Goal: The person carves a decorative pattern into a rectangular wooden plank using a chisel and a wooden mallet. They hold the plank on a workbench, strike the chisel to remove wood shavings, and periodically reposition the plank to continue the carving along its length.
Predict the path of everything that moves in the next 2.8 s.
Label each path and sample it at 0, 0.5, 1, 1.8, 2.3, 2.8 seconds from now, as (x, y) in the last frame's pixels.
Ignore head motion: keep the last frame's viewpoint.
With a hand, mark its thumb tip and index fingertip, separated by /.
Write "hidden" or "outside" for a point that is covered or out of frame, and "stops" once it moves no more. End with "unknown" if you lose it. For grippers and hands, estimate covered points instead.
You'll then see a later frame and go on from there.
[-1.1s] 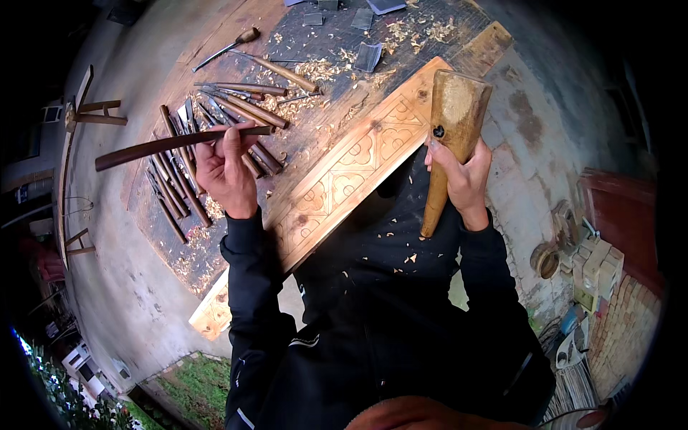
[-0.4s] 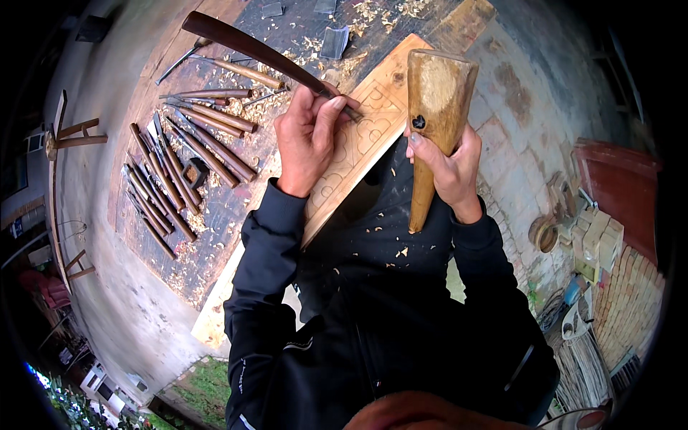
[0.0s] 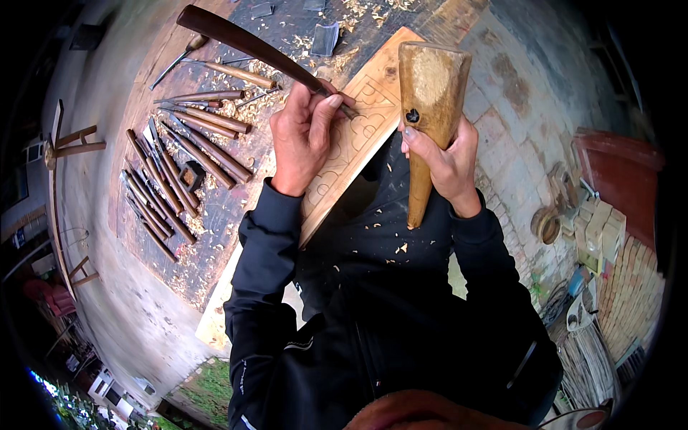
long chisel with dark wooden handle: (269, 55) (337, 43) (389, 45) (250, 109) (343, 91) (402, 102)
wooden mallet: (430, 114) (448, 106) outside (422, 121) (457, 99) (595, 102)
left hand: (333, 94)/(335, 91) (357, 106)/(350, 101) (364, 105)/(359, 98) (323, 114)/(319, 110) (354, 121)/(345, 118) (372, 123)/(354, 127)
right hand: (409, 128)/(415, 114) (431, 121)/(431, 98) unknown

